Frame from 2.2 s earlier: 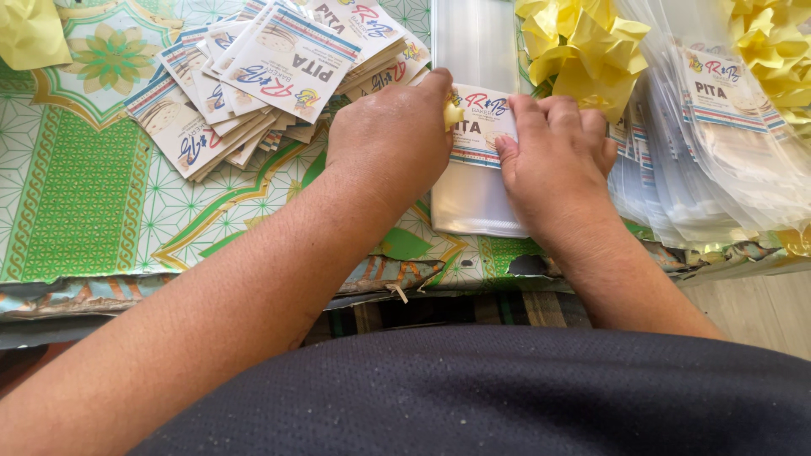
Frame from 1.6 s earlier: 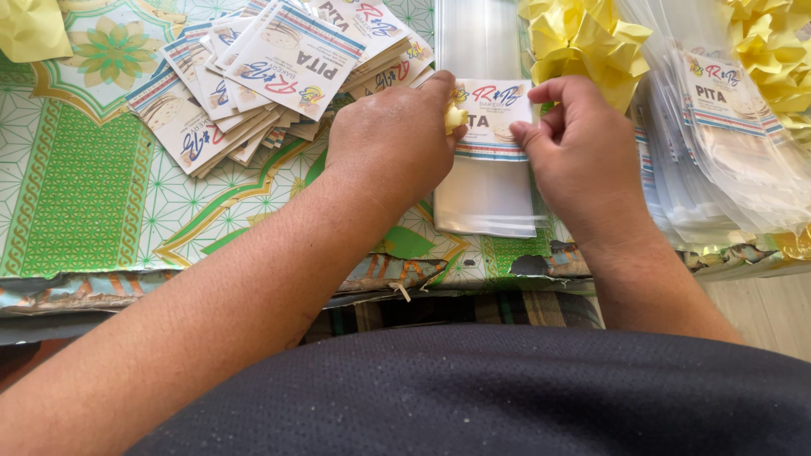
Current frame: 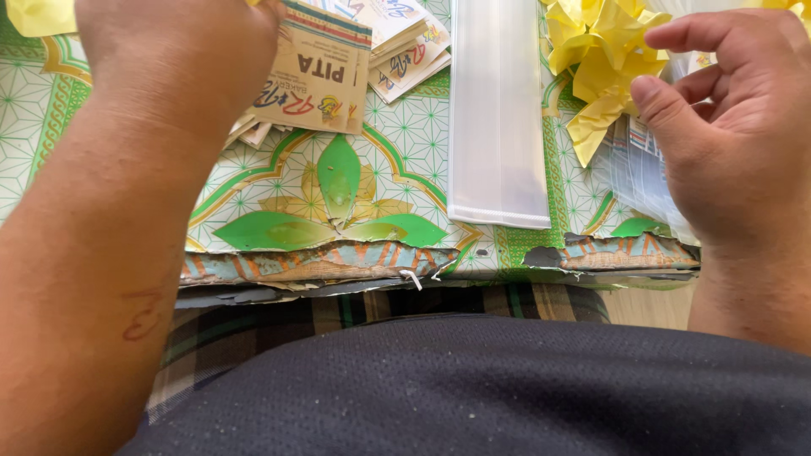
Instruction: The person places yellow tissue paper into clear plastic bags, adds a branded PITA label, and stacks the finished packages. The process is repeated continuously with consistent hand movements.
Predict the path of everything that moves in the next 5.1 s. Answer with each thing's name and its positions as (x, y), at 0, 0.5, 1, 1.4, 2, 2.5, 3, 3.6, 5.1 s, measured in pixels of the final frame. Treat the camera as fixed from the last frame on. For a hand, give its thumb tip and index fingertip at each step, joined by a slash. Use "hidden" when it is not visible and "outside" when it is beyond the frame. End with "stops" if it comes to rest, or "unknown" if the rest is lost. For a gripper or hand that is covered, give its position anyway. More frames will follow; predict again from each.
bunch of yellow backing papers: hidden hidden (405, 63) (367, 75) (427, 88) (437, 92) (426, 63) (441, 63) (527, 120)
PITA label: (310, 70) (402, 100) (515, 138) (511, 144) (503, 137) (499, 154) (486, 160) (484, 167) hidden
PITA label: hidden hidden (330, 19) (321, 22) (337, 57) stops
right hand: (635, 95)/(659, 58) (694, 81)/(704, 70) (552, 142)/(550, 128) (556, 149)/(558, 128) (600, 129)/(572, 131) (595, 141)/(573, 139) (581, 160)/(561, 158) (570, 175)/(552, 173) (546, 141)/(562, 143)

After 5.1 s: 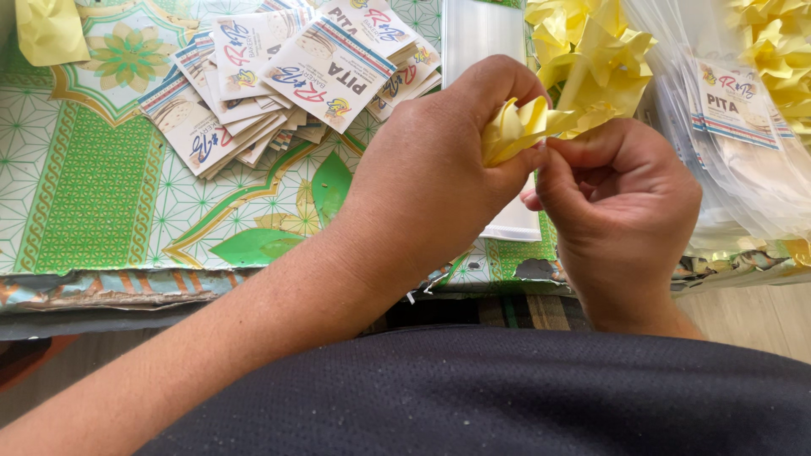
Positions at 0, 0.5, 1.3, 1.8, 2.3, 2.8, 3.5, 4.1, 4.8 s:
bunch of yellow backing papers: (520, 129) (512, 124) (526, 130) (484, 76) (526, 127) (522, 123) (424, 117) (442, 161) (454, 177)
PITA label: hidden hidden (566, 88) (595, 99) (555, 77) (550, 69) (559, 155) (580, 117) hidden
yellow backing sheet: hidden hidden hidden hidden hidden hidden hidden (561, 108) (576, 137)
left hand: (538, 149)/(526, 101) (530, 140)/(513, 93) (535, 155)/(526, 88) (511, 108)/(489, 58) (539, 148)/(524, 96) (531, 143)/(521, 87) (466, 38)/(459, 31) (490, 104)/(483, 114) (482, 70)/(489, 92)
right hand: (539, 149)/(555, 151) (549, 148)/(543, 145) (537, 159)/(547, 159) (621, 113)/(615, 115) (548, 151)/(568, 159) (549, 155)/(562, 159) (588, 137)/(579, 126) (595, 133)/(575, 125) (598, 140)/(566, 110)

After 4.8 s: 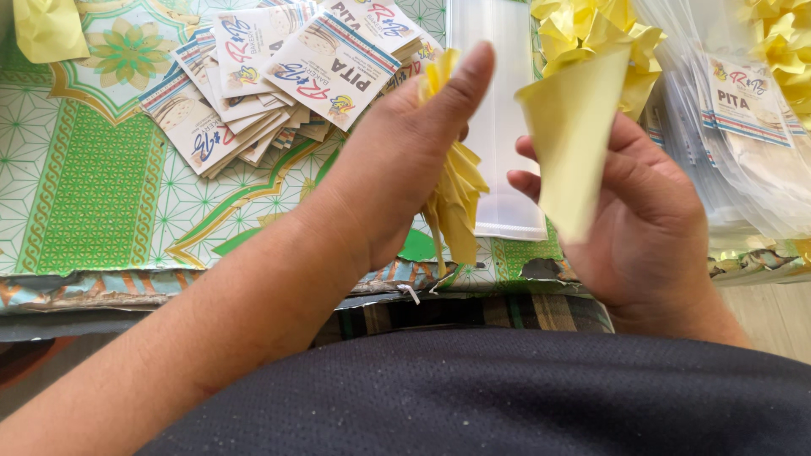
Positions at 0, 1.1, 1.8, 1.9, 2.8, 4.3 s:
bunch of yellow backing papers: (452, 177) (449, 188) (442, 162) (436, 149) (484, 109) (482, 115)
PITA label: hidden hidden (585, 97) (642, 87) (537, 171) (498, 133)
yellow backing sheet: (574, 137) (530, 106) (452, 96) (407, 65) hidden hidden
left hand: (478, 71)/(486, 93) (495, 88)/(516, 97) (439, 62)/(447, 59) (426, 51)/(424, 55) (518, 134)/(482, 106) (447, 113)/(449, 91)
right hand: (596, 139)/(564, 110) (588, 157)/(543, 109) (645, 128)/(610, 84) (665, 112)/(638, 74) (553, 131)/(573, 137) (511, 148)/(542, 115)

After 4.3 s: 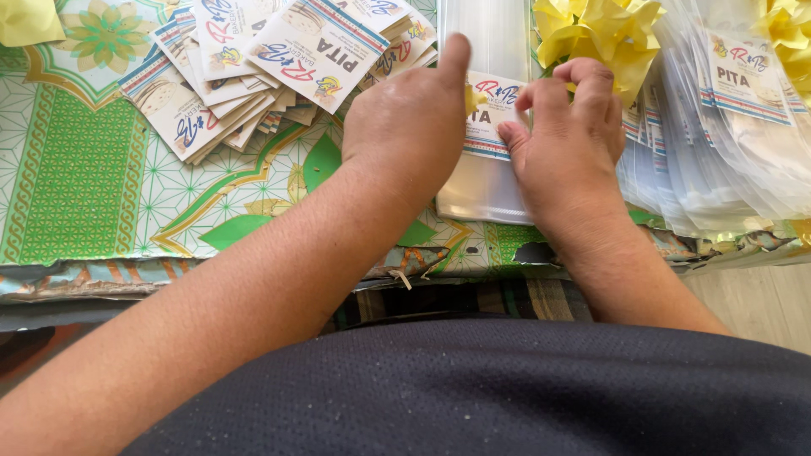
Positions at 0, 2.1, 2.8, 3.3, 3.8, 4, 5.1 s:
bunch of yellow backing papers: (473, 99) (457, 109) (459, 106) (441, 127) (438, 153) (357, 96) (410, 87)
PITA label: (489, 117) (754, 88) (751, 85) (744, 78) stops
PITA label: (318, 52) (318, 52) (318, 52) (318, 52) (318, 52) (332, 19) (465, 114)
clear plastic bag: (485, 108) (754, 92) (754, 86) (753, 71) stops
left hand: (437, 98)/(439, 74) (447, 124)/(429, 76) (456, 118)/(428, 82) (446, 140)/(404, 116) (443, 165)/(413, 140) (315, 104)/(328, 51) (437, 96)/(410, 64)
right hand: (502, 134)/(534, 99) (787, 83)/(781, 73) unknown

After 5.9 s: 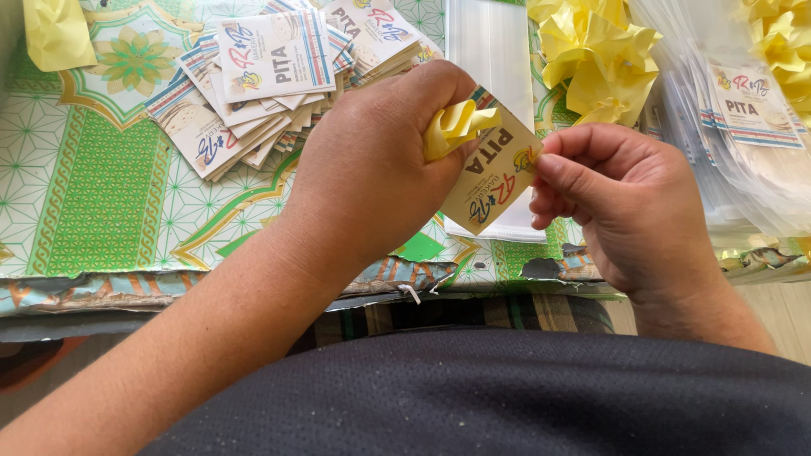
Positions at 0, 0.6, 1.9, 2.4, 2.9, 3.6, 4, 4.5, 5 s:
bunch of yellow backing papers: (456, 127) (465, 144) (490, 131) (505, 149) (502, 142) (449, 106) (491, 127) (496, 150) (501, 163)
PITA label: (488, 162) (489, 179) (503, 116) (558, 94) (513, 93) (538, 102) (507, 72) (493, 101) (492, 110)
left hand: (469, 147)/(462, 101) (467, 160)/(471, 119) (478, 149)/(481, 100) (528, 173)/(496, 140) (531, 154)/(501, 137) (493, 115)/(472, 118) (533, 151)/(515, 127) (537, 172)/(522, 155) (534, 190)/(526, 162)
right hand: (553, 161)/(546, 154) (534, 186)/(524, 180) (555, 141)/(555, 151) (545, 153)/(538, 149) (552, 147)/(542, 143) (611, 121)/(580, 115) (532, 176)/(538, 155) (486, 212)/(503, 145) (496, 219)/(504, 150)

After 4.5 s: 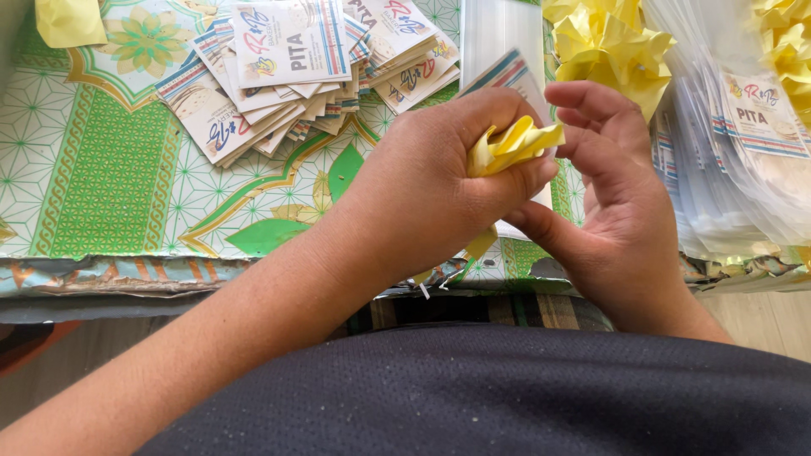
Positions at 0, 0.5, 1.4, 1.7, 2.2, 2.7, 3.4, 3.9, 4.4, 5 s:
bunch of yellow backing papers: (511, 146) (515, 159) (487, 135) (468, 136) (453, 169) (389, 124) (434, 126) (471, 80) (491, 123) (489, 125)
PITA label: (509, 95) (507, 105) (564, 148) (563, 149) (561, 111) (600, 103) (552, 44) (549, 67) (515, 117) (508, 119)
yellow backing sheet: hidden hidden (544, 94) (537, 105) (470, 125) hidden hidden hidden hidden hidden
left hand: (553, 169)/(536, 152) (548, 187)/(541, 159) (532, 170)/(574, 65) (523, 159)/(554, 75) (471, 81)/(489, 105) (455, 16)/(433, 12) (502, 65)/(488, 75) (493, 93)/(457, 89) (468, 145)/(455, 130) (477, 150)/(451, 117)
right hand: (497, 209)/(517, 141) (506, 216)/(517, 147) (588, 166)/(592, 127) (598, 159)/(588, 119) (586, 140)/(569, 113) (611, 116)/(621, 86) (579, 73)/(616, 27) (566, 109)/(550, 102) (527, 132)/(550, 139) (512, 135)/(559, 160)

